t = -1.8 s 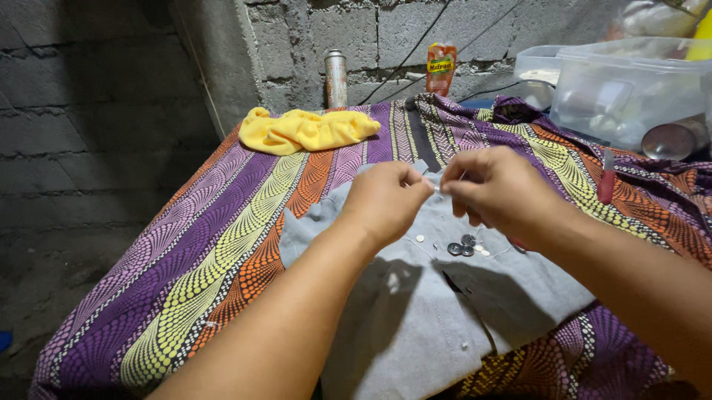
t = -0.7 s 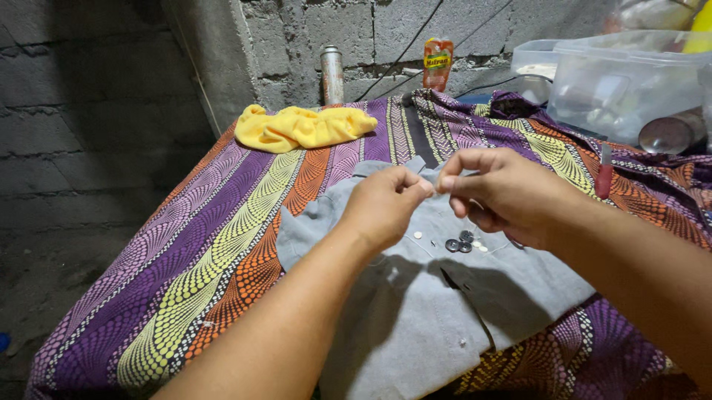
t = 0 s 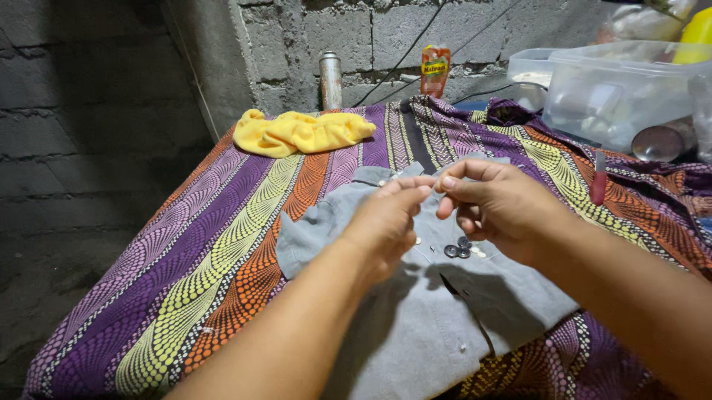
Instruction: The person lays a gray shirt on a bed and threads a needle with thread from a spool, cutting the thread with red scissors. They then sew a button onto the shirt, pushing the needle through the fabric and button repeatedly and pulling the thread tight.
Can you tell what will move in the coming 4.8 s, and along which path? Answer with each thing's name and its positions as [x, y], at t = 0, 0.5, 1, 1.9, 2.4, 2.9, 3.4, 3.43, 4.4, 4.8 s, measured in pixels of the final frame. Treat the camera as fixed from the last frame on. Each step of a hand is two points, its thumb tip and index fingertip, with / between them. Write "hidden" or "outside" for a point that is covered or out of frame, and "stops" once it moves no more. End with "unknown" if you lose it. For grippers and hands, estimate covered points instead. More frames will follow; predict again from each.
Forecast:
needle with white thread: [436, 183] [436, 182] [432, 187] [444, 200] [435, 193] [447, 190] [494, 134] [469, 150] [526, 129] [446, 182]
left hand: [422, 187]/[428, 184] [431, 180]/[430, 195] [421, 181]/[432, 195] [440, 208]/[434, 217] [434, 192]/[429, 212] [433, 202]/[434, 218] [398, 203]/[381, 205] [406, 203]/[388, 205] [376, 211]/[361, 215] [428, 216]/[412, 219]
right hand: [449, 179]/[446, 189] [439, 188]/[438, 192] [442, 194]/[444, 202] [444, 182]/[450, 190] [441, 188]/[442, 188] [465, 160]/[465, 167] [513, 133]/[501, 133] [497, 146]/[485, 148] [556, 119]/[560, 125] [476, 180]/[467, 188]

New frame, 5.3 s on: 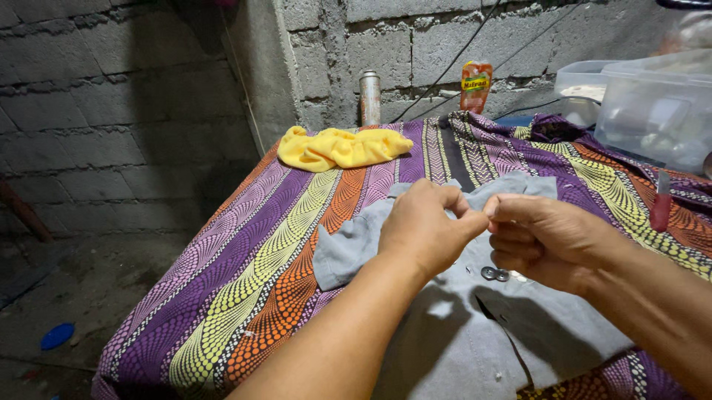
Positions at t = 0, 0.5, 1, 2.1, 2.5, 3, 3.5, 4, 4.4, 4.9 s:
needle with white thread: [487, 216] [481, 204] [489, 211] [498, 195] [485, 203] [477, 211] [365, 166] [370, 161] [430, 189] [435, 188]
white thread spool: hidden hidden hidden hidden hidden [551, 223] [610, 210] [611, 216] stops
red-handled scissors: [573, 257] [573, 257] [573, 257] [573, 257] [573, 257] [573, 257] [573, 257] [585, 243] [593, 265] [655, 228]
left hand: [489, 213]/[458, 222] [447, 210]/[461, 208] [481, 210]/[482, 218] [494, 188]/[499, 193] [481, 198]/[487, 208] [471, 206]/[477, 211] [355, 155]/[365, 168] [365, 155]/[367, 157] [437, 198]/[427, 183] [451, 201]/[432, 183]
right hand: [489, 212]/[498, 221] [496, 203]/[499, 217] [501, 211]/[505, 222] [504, 198]/[515, 209] [504, 237]/[493, 224] [555, 234]/[572, 213] [604, 229]/[620, 222] [598, 243]/[595, 249] [612, 242]/[608, 255] [643, 226]/[622, 215]

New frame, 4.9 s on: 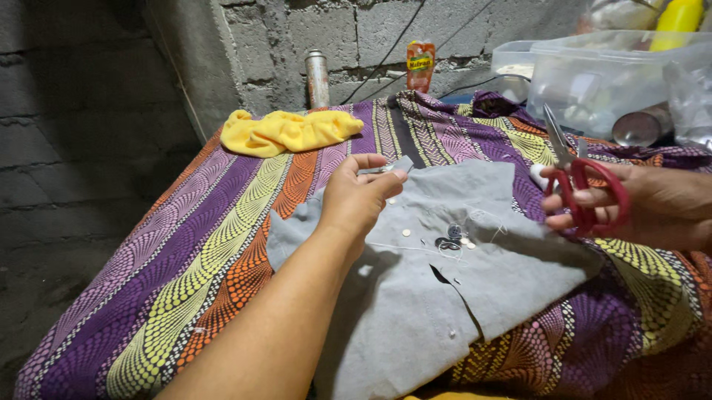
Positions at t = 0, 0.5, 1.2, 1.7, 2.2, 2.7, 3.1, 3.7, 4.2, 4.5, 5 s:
gray shirt: [419, 273] [419, 273] [419, 273] [419, 273] [419, 273] [419, 273] [419, 273] [419, 273] [419, 273] [423, 277] [431, 285]
needle with white thread: [387, 167] [392, 168] [397, 174] [397, 177] [401, 177] [404, 176] [399, 180] [478, 137] [636, 83] [510, 133] [454, 203]
red-handled scissors: [578, 183] [493, 213] [491, 211] [496, 215] [495, 217] [537, 189] [546, 191] [569, 197] stops
left hand: [404, 178]/[385, 162] [426, 181]/[400, 165] [430, 191]/[404, 173] [431, 194]/[402, 178] [434, 196]/[408, 177] [432, 190]/[407, 177] [411, 177]/[389, 173] [294, 152]/[274, 148] [325, 187]/[318, 181] [363, 199]/[341, 175] [363, 208]/[338, 197]
right hand: [569, 189]/[552, 181] [479, 186]/[456, 226] [470, 187]/[457, 229] [476, 196]/[465, 233] [468, 193]/[462, 235] [515, 181]/[520, 206] [537, 190]/[552, 181] [501, 136]/[490, 147] [639, 73]/[639, 82] [520, 131]/[515, 132] [456, 205]/[467, 176]

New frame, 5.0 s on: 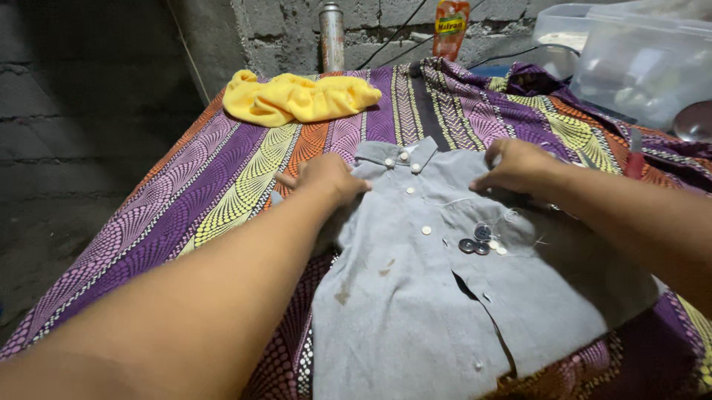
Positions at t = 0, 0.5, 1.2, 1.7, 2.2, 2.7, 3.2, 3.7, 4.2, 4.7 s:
gray shirt: [443, 278] [437, 262] [418, 236] [422, 220] [419, 210] [424, 220] [424, 225] stops
needle with white thread: [472, 188] [467, 160] [469, 132] [494, 197] [514, 197] [546, 214] [491, 161] [475, 181] [488, 198] [529, 186]
left hand: [374, 188]/[348, 174] [370, 150]/[349, 148] [361, 139]/[355, 119] [435, 235]/[414, 213] [474, 273]/[440, 280] [458, 308]/[448, 327] [457, 274]/[441, 227] [450, 265]/[438, 235] [462, 190]/[474, 189] [452, 230]/[447, 238]
right hand: [474, 190]/[489, 158] [467, 163]/[478, 159] [474, 134]/[486, 129] [500, 202]/[530, 210] [522, 200]/[552, 210] [546, 220]/[564, 216] [491, 165]/[503, 163] [478, 178]/[479, 176] [519, 96]/[490, 110] [592, 112]/[580, 118]

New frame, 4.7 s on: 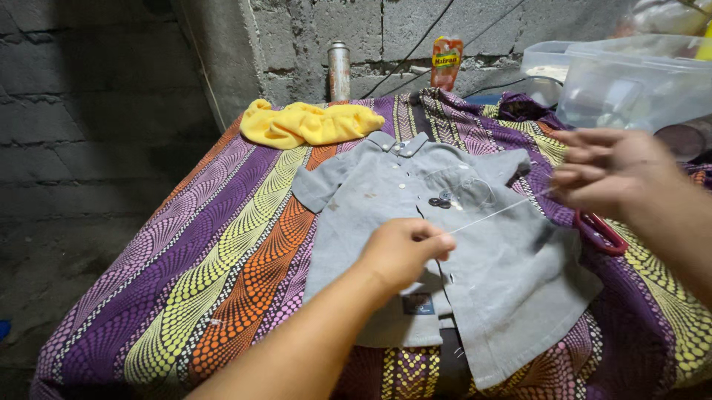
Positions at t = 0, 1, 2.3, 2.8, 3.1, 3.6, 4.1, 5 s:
needle with white thread: [523, 202] [446, 250] [467, 197] [460, 213] [466, 208] [459, 208] [427, 228] [424, 243]
small white button: [458, 207] [458, 207] [458, 207] [456, 211] [459, 208] [437, 194] [410, 218] [409, 226]
left hand: [451, 243]/[447, 251] [444, 251]/[440, 267] [397, 245]/[388, 220] [398, 245]/[389, 222] [398, 244]/[389, 222] [401, 239]/[397, 223] [411, 225]/[408, 219] [409, 239]/[402, 227]
right hand: [577, 135]/[567, 141] [445, 257]/[446, 258] [472, 190]/[473, 194] [460, 215]/[465, 216] [464, 203]/[466, 205] [442, 192]/[454, 196] [418, 212]/[432, 216] [417, 228]/[443, 230]

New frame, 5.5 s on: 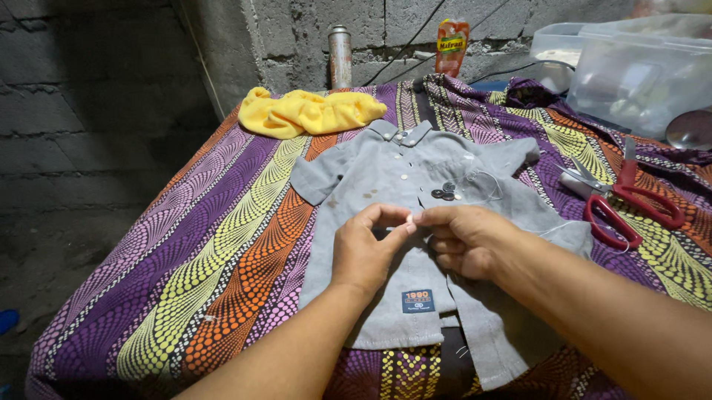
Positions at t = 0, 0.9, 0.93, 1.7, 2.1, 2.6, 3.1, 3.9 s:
needle with white thread: [425, 233] [428, 221] [428, 220] [423, 217] [421, 217] [421, 216] [431, 202] [436, 199]
left hand: [412, 227]/[404, 217] [418, 237]/[414, 221] [418, 237]/[414, 220] [415, 240]/[412, 220] [416, 239]/[413, 219] [416, 238]/[412, 217] [432, 211]/[419, 203] [434, 202]/[434, 195]
right hand: [420, 219]/[444, 220] [422, 213]/[428, 215] [422, 212]/[430, 215] [418, 212]/[425, 214] [418, 210]/[433, 211] [419, 209]/[428, 214] [428, 194]/[433, 201] [434, 195]/[444, 201]

